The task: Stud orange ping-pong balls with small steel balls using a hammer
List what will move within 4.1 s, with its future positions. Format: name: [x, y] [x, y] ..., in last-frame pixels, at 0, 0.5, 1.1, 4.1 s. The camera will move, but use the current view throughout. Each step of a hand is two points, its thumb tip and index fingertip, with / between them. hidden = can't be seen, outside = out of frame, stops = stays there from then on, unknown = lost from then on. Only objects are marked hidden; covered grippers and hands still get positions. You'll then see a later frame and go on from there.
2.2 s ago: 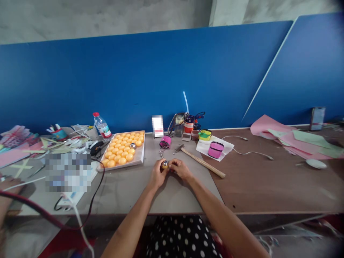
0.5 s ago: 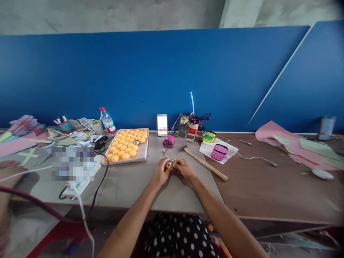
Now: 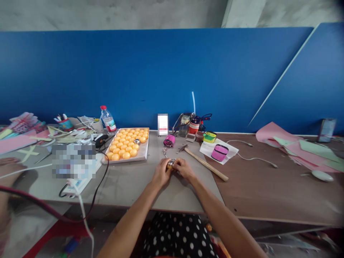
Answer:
orange ping-pong ball with metal cap: [170, 165] [168, 162] [160, 158] [170, 164]
left hand: [171, 168]/[172, 160] [172, 164]/[169, 157] [158, 155]/[161, 152] unknown
right hand: [172, 165]/[175, 166] [181, 157]/[181, 160] [183, 157]/[183, 160] [176, 162]/[175, 161]

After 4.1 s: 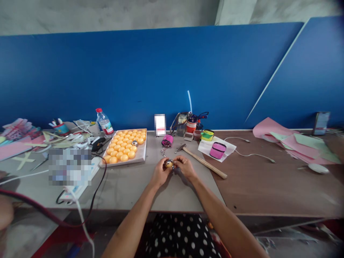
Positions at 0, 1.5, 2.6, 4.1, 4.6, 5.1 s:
orange ping-pong ball with metal cap: [169, 165] [169, 165] [167, 163] [162, 162] stops
wooden-handled hammer: [202, 161] [202, 161] [202, 160] [187, 159] stops
right hand: [174, 162]/[174, 161] [173, 166]/[174, 166] [195, 159]/[196, 155] [188, 154]/[188, 156] stops

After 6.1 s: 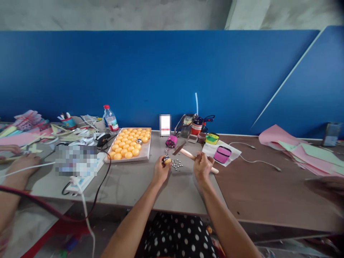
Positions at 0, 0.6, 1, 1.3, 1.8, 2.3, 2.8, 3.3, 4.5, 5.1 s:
wooden-handled hammer: [195, 158] [195, 158] [205, 159] stops
left hand: [171, 162]/[167, 157] [170, 161]/[166, 157] [169, 162]/[166, 155] [170, 161]/[170, 158] [165, 157]/[168, 157] [170, 163]/[167, 156] stops
right hand: [197, 154]/[195, 155] [198, 153]/[197, 155] [205, 152]/[205, 155] [204, 153]/[204, 155] [203, 154]/[204, 156] [195, 155]/[195, 152] [187, 159]/[185, 155] [180, 164]/[177, 165] [187, 160]/[184, 161] [187, 162]/[183, 162]

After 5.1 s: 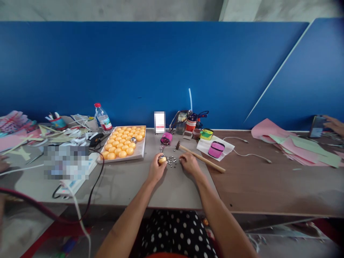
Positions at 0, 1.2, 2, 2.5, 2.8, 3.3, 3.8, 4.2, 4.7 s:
right hand: [182, 160]/[179, 159] [173, 161]/[172, 160] [170, 162]/[170, 162] [170, 163]/[170, 163] [171, 163]/[171, 163] [170, 163]/[172, 163] [170, 163]/[172, 164] [178, 155]/[179, 156] [184, 159]/[180, 158]

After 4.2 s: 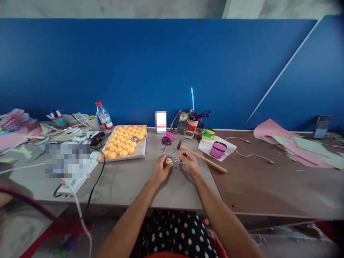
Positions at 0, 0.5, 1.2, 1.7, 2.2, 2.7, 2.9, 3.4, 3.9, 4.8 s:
orange ping-pong ball with metal cap: [168, 161] [164, 159] [166, 160] [167, 161] [169, 161] [170, 162] [170, 162] [166, 159] [163, 159] [159, 158]
wooden-handled hammer: [201, 157] [201, 157] [201, 157] [201, 157] [201, 157] [201, 157] [201, 157] [202, 158] [195, 152] [182, 159]
left hand: [170, 164]/[169, 156] [166, 161]/[166, 153] [167, 163]/[166, 155] [169, 164]/[168, 156] [169, 164]/[170, 157] [170, 165]/[172, 157] [170, 165]/[172, 157] [168, 161]/[165, 155] [166, 161]/[164, 154] [163, 159]/[159, 153]
right hand: [180, 155]/[180, 156] [186, 159]/[182, 158] [177, 159]/[176, 159] [172, 162]/[172, 162] [172, 163]/[173, 163] [173, 164]/[174, 164] [173, 163]/[174, 163] [192, 153]/[191, 149] [192, 152]/[190, 149] [181, 159]/[178, 154]

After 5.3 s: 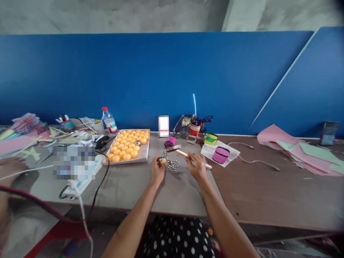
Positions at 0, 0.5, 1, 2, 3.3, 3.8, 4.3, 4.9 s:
orange ping-pong ball with metal cap: [162, 161] [160, 162] [160, 162] [156, 161] stops
wooden-handled hammer: [189, 157] [185, 161] [188, 158] [180, 162] [179, 163] [183, 159] [184, 159] [182, 170]
left hand: [165, 162]/[161, 157] [165, 162]/[161, 158] [165, 161]/[160, 157] [153, 156]/[157, 158] [149, 155]/[155, 161] [150, 155]/[157, 159] stops
right hand: [187, 159]/[185, 154] [183, 161]/[181, 158] [185, 159]/[183, 156] [179, 162]/[177, 160] [176, 163]/[175, 162] [181, 160]/[179, 157] [183, 159]/[182, 156] [179, 164]/[179, 166]

